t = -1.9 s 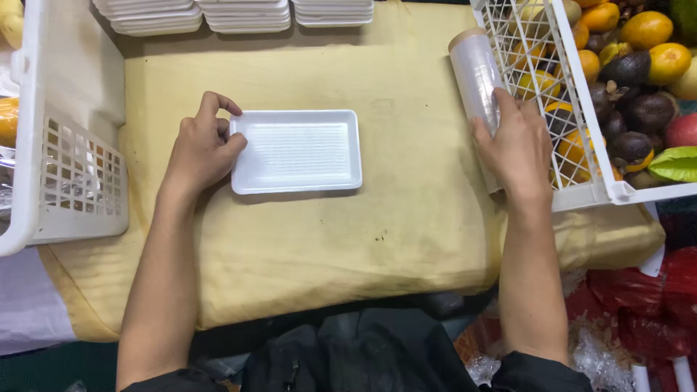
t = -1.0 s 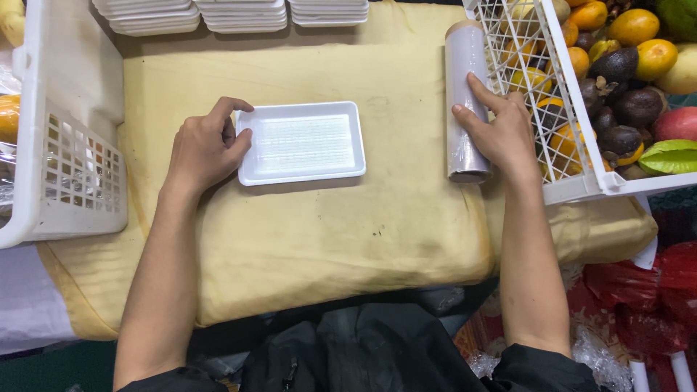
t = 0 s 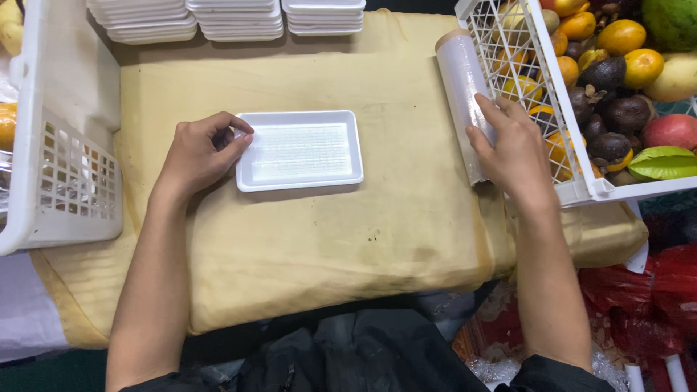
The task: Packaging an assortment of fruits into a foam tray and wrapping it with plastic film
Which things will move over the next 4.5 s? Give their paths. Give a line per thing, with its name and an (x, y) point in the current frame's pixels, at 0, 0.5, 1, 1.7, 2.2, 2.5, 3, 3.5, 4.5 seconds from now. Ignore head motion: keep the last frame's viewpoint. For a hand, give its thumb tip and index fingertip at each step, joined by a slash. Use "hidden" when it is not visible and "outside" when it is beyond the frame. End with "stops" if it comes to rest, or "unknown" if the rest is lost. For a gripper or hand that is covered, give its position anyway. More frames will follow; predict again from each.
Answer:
brown kiwi: (548, 22) (548, 22) (545, 8) outside (279, 102) (269, 124) (267, 130) stops
dark avocado: (602, 74) (602, 74) (602, 74) (602, 74) (602, 74) (602, 74) (602, 74) (602, 74) (592, 64)
left hand: (243, 141)/(248, 131) (249, 153)/(247, 135) (314, 204)/(320, 178) (338, 149)/(342, 109) (292, 125)/(266, 71) (279, 140)/(257, 103) (277, 146)/(264, 106) (277, 145)/(266, 110) (267, 120)/(256, 87)
right hand: (475, 127)/(477, 95) outside (532, 56)/(529, 19) outside (283, 129)/(281, 76) (281, 146)/(270, 105) (298, 140)/(286, 106) (682, 38)/(685, 11) (590, 109)/(634, 15)

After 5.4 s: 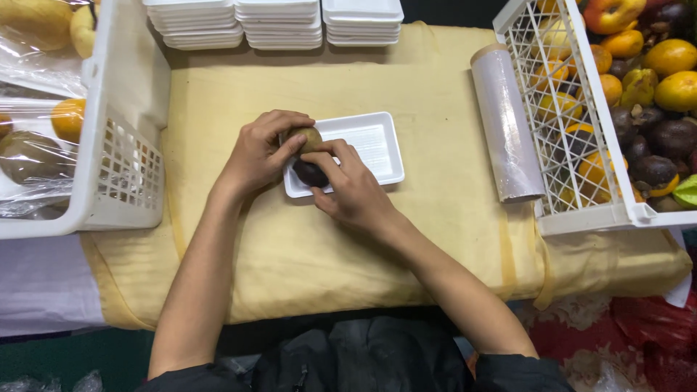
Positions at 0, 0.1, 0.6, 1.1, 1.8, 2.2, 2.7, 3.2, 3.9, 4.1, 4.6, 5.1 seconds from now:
yellow-orange citrus fruit: (678, 91) (678, 91) (678, 91) (678, 91) (447, 93) (341, 128) (345, 131) (350, 131) (345, 133) stops
orange tangerine: (609, 90) (609, 90) (609, 90) (609, 90) (609, 90) (609, 90) (609, 90) (627, 73) (669, 33) (536, 87) (356, 162) (354, 166)
left hand: (304, 136)/(313, 123) (304, 134)/(313, 121) (320, 157)/(321, 118) (320, 156)/(323, 121) (329, 127)/(335, 97) (335, 131)/(340, 102) (337, 144)/(345, 116) (343, 133)/(353, 113) (469, 140)/(507, 94) (477, 152)/(518, 65) (351, 140)/(358, 108) (353, 162)/(356, 140)
right hand: (319, 188)/(306, 156) (315, 187)/(308, 150) (517, 138)/(533, 106) (656, 113)/outside (429, 124)/(458, 64) (339, 152)/(341, 104) (375, 147)/(377, 104) (621, 98)/(623, 63) (669, 59)/outside (547, 106)/(557, 49) (352, 182)/(364, 138) (357, 184)/(359, 149)

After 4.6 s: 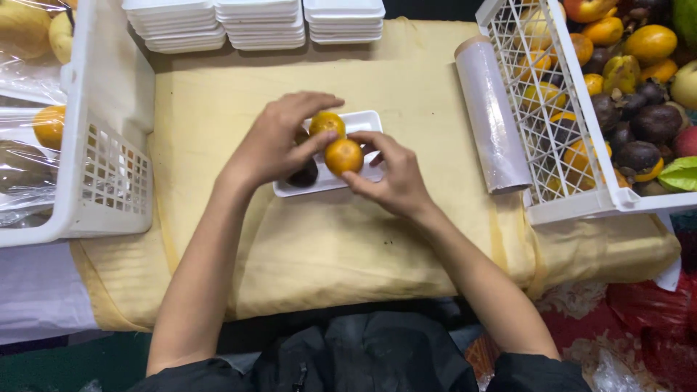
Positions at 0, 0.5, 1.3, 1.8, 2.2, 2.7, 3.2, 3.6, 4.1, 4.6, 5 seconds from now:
roll of plastic film: (492, 115) (492, 115) (492, 115) (475, 116) (473, 109) (410, 56) (394, 65) (395, 68) (399, 61) (409, 60) (429, 53)
left hand: (337, 136)/(343, 103) (341, 158)/(344, 137) (338, 167)/(342, 124) (350, 157)/(354, 121) (383, 137)/(392, 103) (379, 75)/(373, 47) (368, 85)/(361, 65) (365, 85)/(364, 80) (360, 88)/(362, 91) (384, 97)/(371, 79) (402, 127)/(394, 116)
right hand: (341, 177)/(351, 133) (346, 180)/(347, 145) (406, 146)/(407, 109) (476, 126)/(495, 101) (471, 120)/(497, 97) (421, 85)/(437, 36) (406, 119)/(416, 60) (400, 125)/(424, 62) (400, 127)/(428, 63) (399, 129)/(439, 62) (416, 115)/(454, 57)

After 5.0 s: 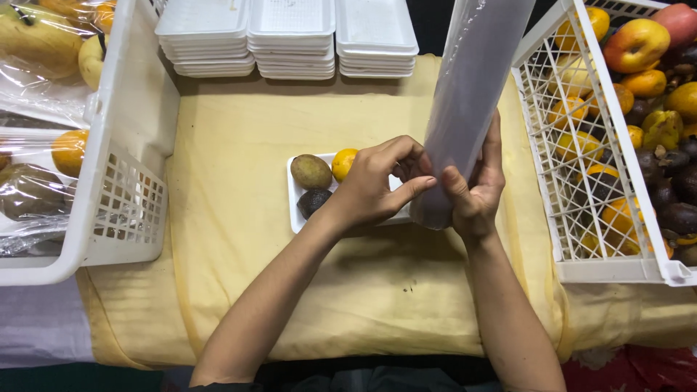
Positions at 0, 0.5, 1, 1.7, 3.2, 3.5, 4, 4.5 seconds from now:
roll of plastic film: (468, 103) (480, 103) (499, 105) (528, 110) (530, 111) (533, 110) (525, 114) (521, 116)
left hand: (436, 181)/(427, 168) (439, 187)/(434, 168) (439, 188)/(437, 184) (452, 195)/(458, 181) (440, 184)/(439, 183) (453, 191)/(448, 162) (454, 195)/(450, 194) (454, 195)/(449, 194)
right hand: (450, 166)/(495, 108) (468, 165)/(505, 105) (507, 155)/(499, 106) (548, 143)/(502, 112) (541, 141)/(577, 100) (544, 141)/(575, 102) (535, 143)/(569, 102) (535, 141)/(568, 101)

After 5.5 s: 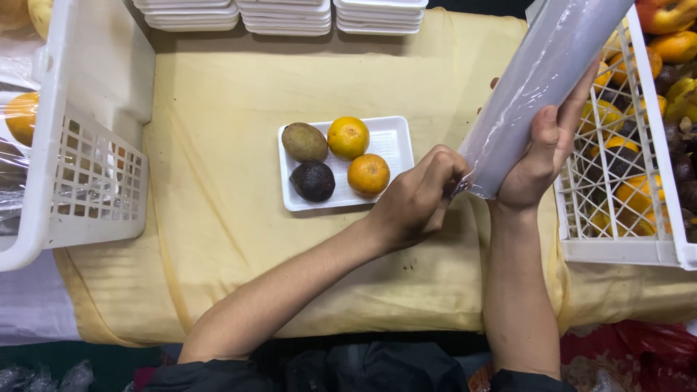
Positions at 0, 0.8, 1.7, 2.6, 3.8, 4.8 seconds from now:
roll of plastic film: (539, 81) (538, 86) (539, 85) (552, 88) (539, 87) (507, 80)
left hand: (443, 180)/(460, 178) (457, 191)/(471, 201) (437, 184)/(458, 163) (454, 171)/(467, 167) (466, 178)/(477, 164) (453, 146)/(433, 115)
right hand: (548, 108)/(599, 57) (553, 109)/(599, 60) (550, 110)/(606, 61) (580, 107)/(585, 59) (568, 108)/(581, 61) (481, 124)/(554, 62)

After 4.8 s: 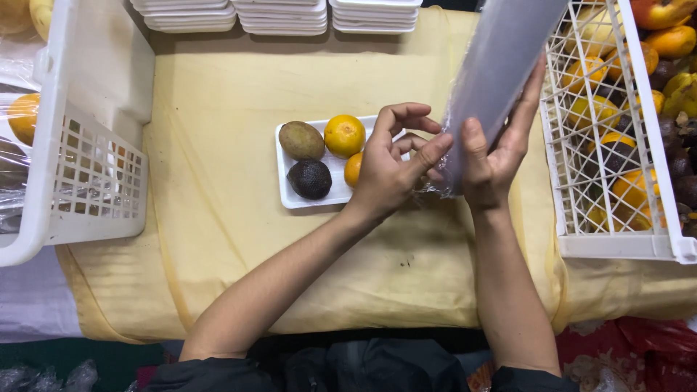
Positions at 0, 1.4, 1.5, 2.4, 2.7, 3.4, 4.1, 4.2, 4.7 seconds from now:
roll of plastic film: (497, 76) (449, 94) (450, 95) (485, 89) (504, 88) (474, 115) (467, 116) (465, 119) (474, 119)
left hand: (445, 142)/(426, 112) (409, 100)/(404, 79) (398, 96)/(399, 87) (373, 92)/(377, 87) (346, 82)/(347, 76) (248, 122)/(241, 118) (195, 135)/(215, 124) (193, 131)/(213, 117) (179, 143)/(198, 120)
right hand: (471, 120)/(544, 58) (447, 143)/(456, 74) (455, 146)/(460, 77) (476, 140)/(481, 90) (480, 150)/(468, 116) (474, 159)/(437, 124) (469, 136)/(475, 81) (460, 141)/(467, 79) (471, 136)/(484, 79)

